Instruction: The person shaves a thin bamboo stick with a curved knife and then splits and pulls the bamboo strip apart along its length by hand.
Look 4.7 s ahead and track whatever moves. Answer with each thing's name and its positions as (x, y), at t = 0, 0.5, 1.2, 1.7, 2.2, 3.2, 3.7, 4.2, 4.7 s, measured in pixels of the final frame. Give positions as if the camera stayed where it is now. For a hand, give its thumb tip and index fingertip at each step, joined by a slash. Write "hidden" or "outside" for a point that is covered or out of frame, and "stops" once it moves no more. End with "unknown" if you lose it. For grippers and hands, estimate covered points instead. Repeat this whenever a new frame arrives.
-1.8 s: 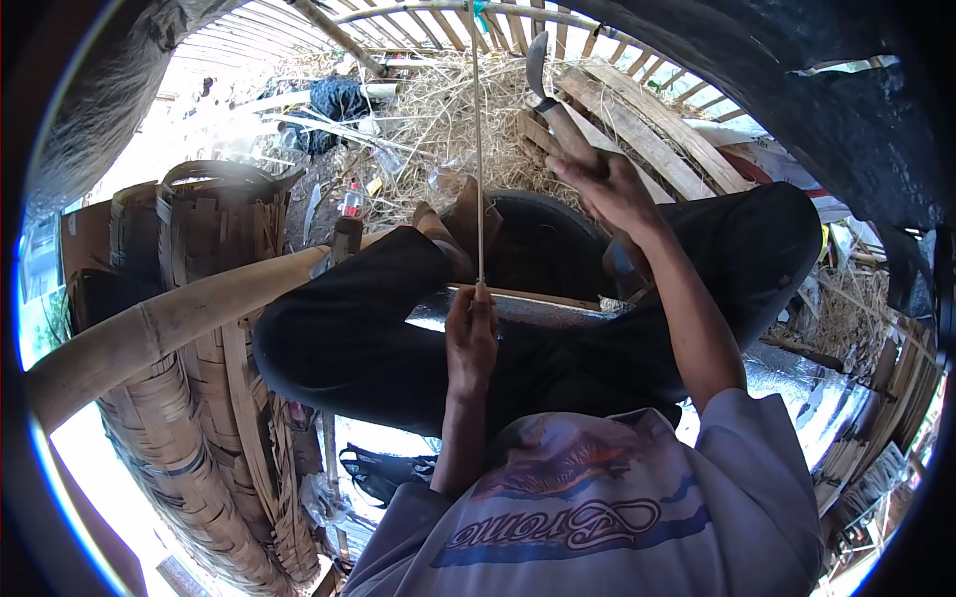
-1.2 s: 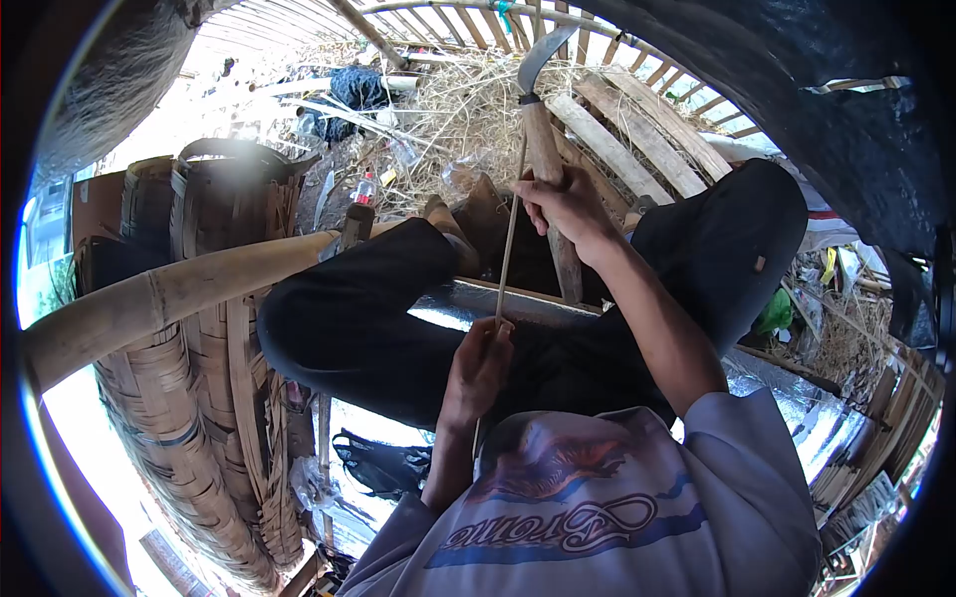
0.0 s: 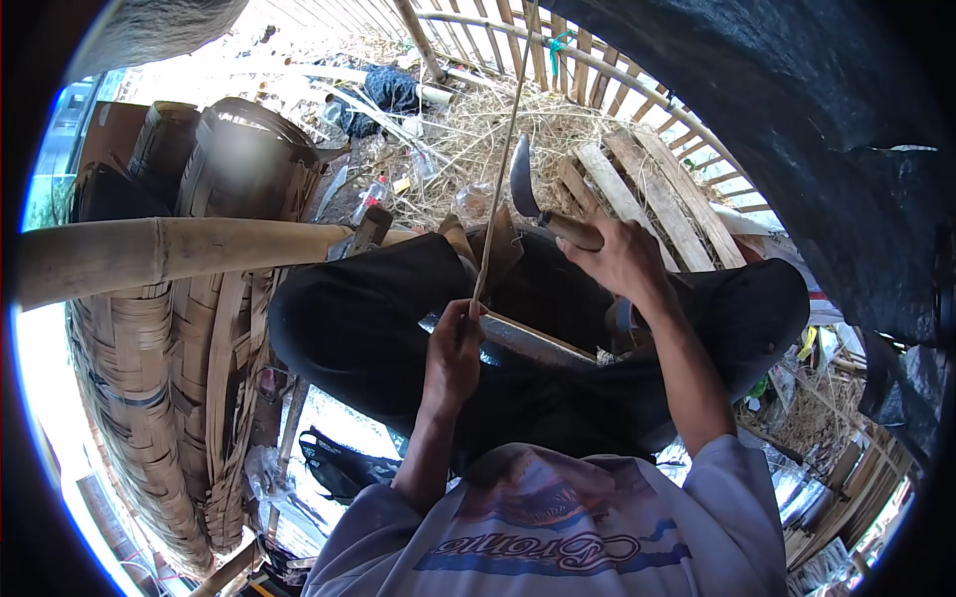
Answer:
thin bamboo stick: (503, 172) (506, 155) (491, 159) (504, 160) (530, 161) (510, 161) stops
curved knife with wooden handle: (568, 228) (564, 233) (553, 216) (558, 200) (555, 223) (571, 199) (563, 241) (566, 236) (566, 222)
left hand: (478, 312)/(487, 315) (482, 298)/(484, 289) (481, 293)/(484, 289) (485, 289)/(489, 286) (502, 292)/(504, 286) (497, 289)/(491, 295) (494, 288)/(489, 293) (496, 284)/(496, 286) (495, 286)/(499, 289)
right hand: (570, 245)/(586, 230) (585, 240)/(586, 226) (572, 222)/(574, 216) (578, 207)/(583, 204) (575, 228)/(579, 219) (590, 211)/(598, 201) (588, 241)/(595, 232) (587, 238)/(586, 229) (582, 245)/(589, 238)

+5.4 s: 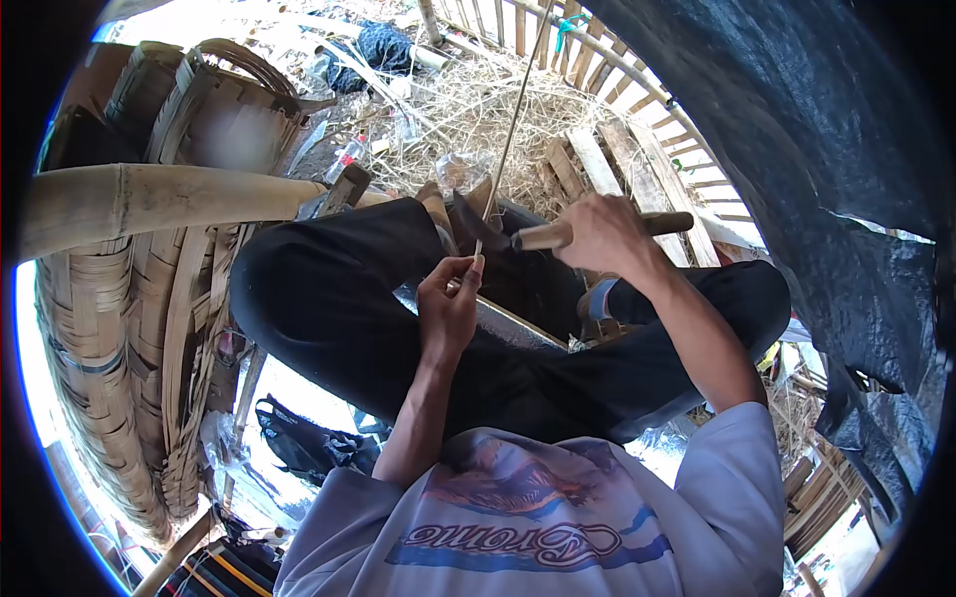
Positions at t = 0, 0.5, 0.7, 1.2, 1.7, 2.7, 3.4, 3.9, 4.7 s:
thin bamboo stick: (512, 131) (503, 135) (521, 141) (519, 140) (520, 137) (528, 122) (552, 195) (556, 225) (467, 53)
curved knife with wooden handle: (548, 236) (557, 227) (573, 194) (562, 215) (550, 251) (600, 190) (612, 132) (599, 127) (521, 211)
left hand: (476, 260)/(477, 263) (482, 264)/(477, 268) (489, 267)/(482, 268) (487, 268)/(478, 267) (488, 266)/(477, 266) (491, 261)/(486, 250) (506, 337)/(504, 330) (520, 346)/(519, 334) (455, 216)/(469, 221)
right hand: (574, 242)/(577, 233) (583, 235)/(589, 223) (594, 209)/(598, 200) (586, 225)/(590, 215) (580, 256)/(583, 243) (630, 216)/(624, 193) (589, 155)/(598, 164) (567, 157)/(569, 154) (529, 239)/(540, 200)

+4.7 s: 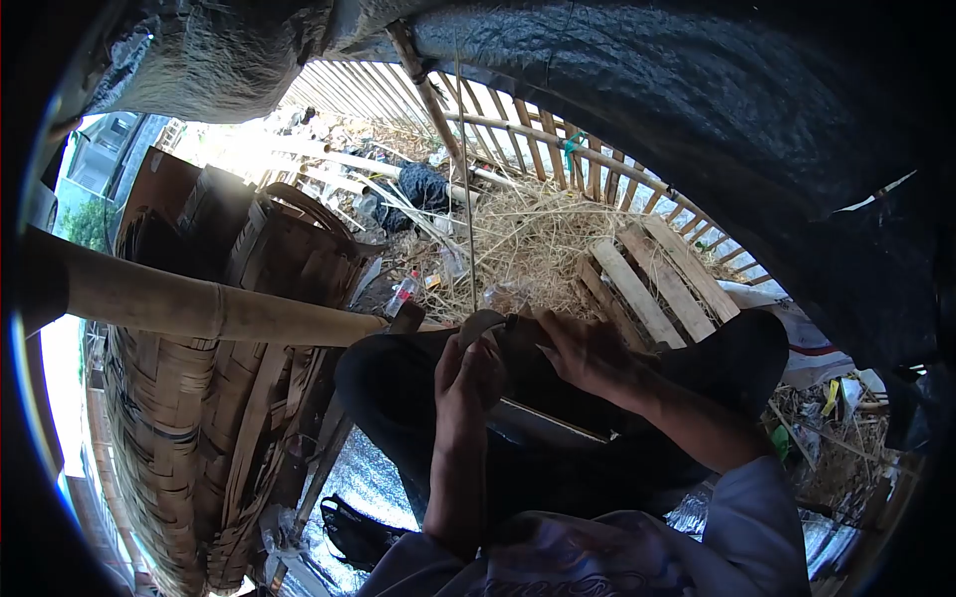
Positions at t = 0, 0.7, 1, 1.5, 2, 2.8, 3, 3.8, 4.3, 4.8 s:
thin bamboo stick: (469, 224) (475, 223) (473, 225) (472, 222) (470, 228) (482, 217) (487, 228) (486, 222) (488, 214) (499, 231)
curved knife with wooden handle: (532, 330) (538, 318) (537, 324) (538, 312) (611, 226) (540, 300) (631, 217) (546, 280) (532, 311) (617, 237)
left hand: (477, 339)/(488, 342) (485, 332)/(490, 336) (485, 331)/(492, 338) (486, 330)/(493, 337) (484, 343)/(488, 350) (491, 326)/(496, 333) (486, 345)/(492, 352) (497, 333)/(504, 340) (488, 328)/(495, 336) (494, 349)/(501, 353)
right hand: (542, 349)/(544, 319) (539, 332)/(553, 319) (539, 336)/(555, 322) (542, 325)/(559, 311) (600, 234)/(611, 229) (544, 311)/(560, 299) (621, 224)/(637, 226) (556, 289)/(572, 278) (531, 327)/(543, 307) (609, 246)/(624, 243)

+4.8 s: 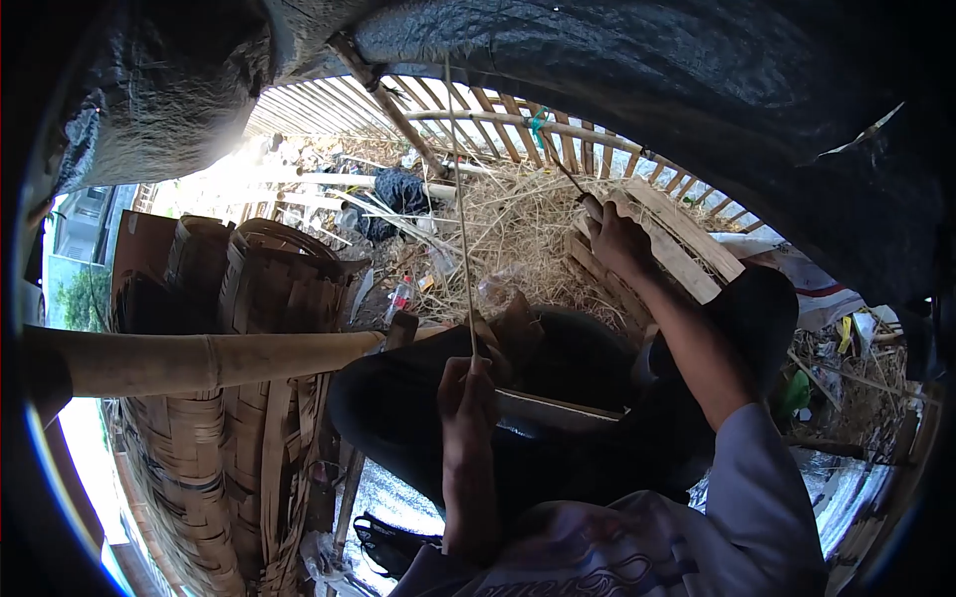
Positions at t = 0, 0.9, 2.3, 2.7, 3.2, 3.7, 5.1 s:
thin bamboo stick: (463, 231) (453, 228) (452, 226) (527, 215) (465, 215) (526, 204) (457, 218)
curved knife with wooden handle: (595, 210) (612, 227) (513, 306) (569, 223) (531, 288) (561, 245) (600, 203)
left hand: (479, 353)/(487, 356) (476, 358)/(486, 362) (478, 354)/(487, 359) (515, 372)/(521, 375) (495, 363)/(482, 332) (514, 377)/(495, 339) (494, 374)/(474, 337)
right hand: (588, 221)/(603, 215) (602, 233)/(620, 229) (514, 323)/(523, 304) (557, 237)/(573, 230) (531, 307)/(541, 284) (558, 254)/(570, 245) (595, 215)/(609, 211)

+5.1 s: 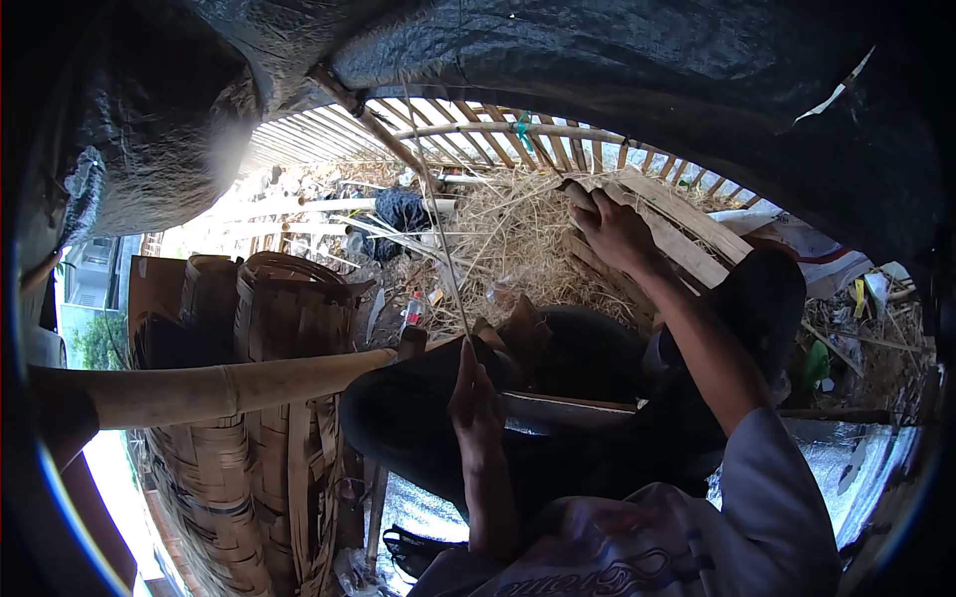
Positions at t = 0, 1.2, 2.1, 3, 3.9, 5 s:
thin bamboo stick: (441, 231) (459, 215) (467, 217) (445, 226) (462, 219) (466, 223)
curved knife with wooden handle: (581, 199) (537, 268) (543, 276) (590, 194) (584, 203) (574, 200)
left hand: (491, 376)/(471, 343) (496, 357)/(481, 330) (500, 360)/(488, 336) (503, 375)/(489, 347) (502, 371)/(487, 343) (495, 371)/(484, 348)
right hand: (576, 211)/(591, 205) (539, 286)/(550, 265) (548, 294)/(547, 263) (583, 209)/(599, 209) (579, 224)/(593, 222) (574, 217)/(591, 207)

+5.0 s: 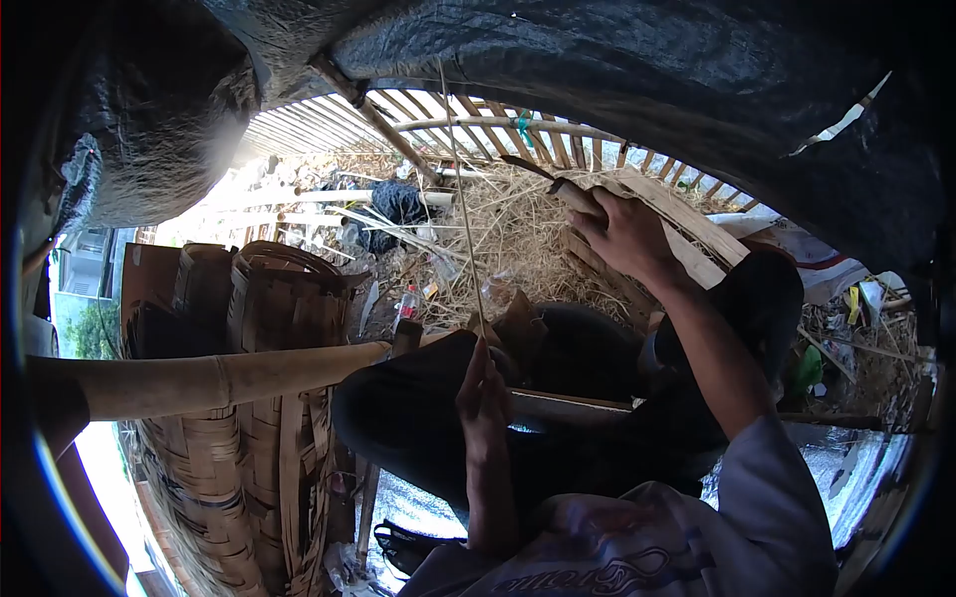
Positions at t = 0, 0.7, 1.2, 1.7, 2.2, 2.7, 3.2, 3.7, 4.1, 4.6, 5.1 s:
thin bamboo stick: (466, 216) (477, 217) (470, 208) (451, 211) (478, 210) (446, 228) (472, 215) (491, 208) (496, 210) stops
curved knife with wooden handle: (577, 197) (556, 266) (558, 236) (542, 268) (545, 263) (607, 183) (536, 271) (556, 261) (563, 256) (566, 249) (586, 193)
left hand: (492, 367)/(481, 343) (504, 365)/(491, 334) (502, 362)/(482, 327) (494, 360)/(472, 329) (503, 356)/(491, 329) (498, 388)/(481, 358) (505, 365)/(486, 332) (507, 368)/(495, 340) stops
right hand: (576, 214)/(593, 204) (559, 283)/(566, 255) (558, 252)/(576, 241) (544, 285)/(556, 261) (543, 281)/(557, 258) (599, 191)/(617, 196) (534, 291)/(549, 271) (555, 279)/(569, 253) (563, 275)/(575, 249) (567, 267)/(581, 247) (579, 214)/(587, 196)

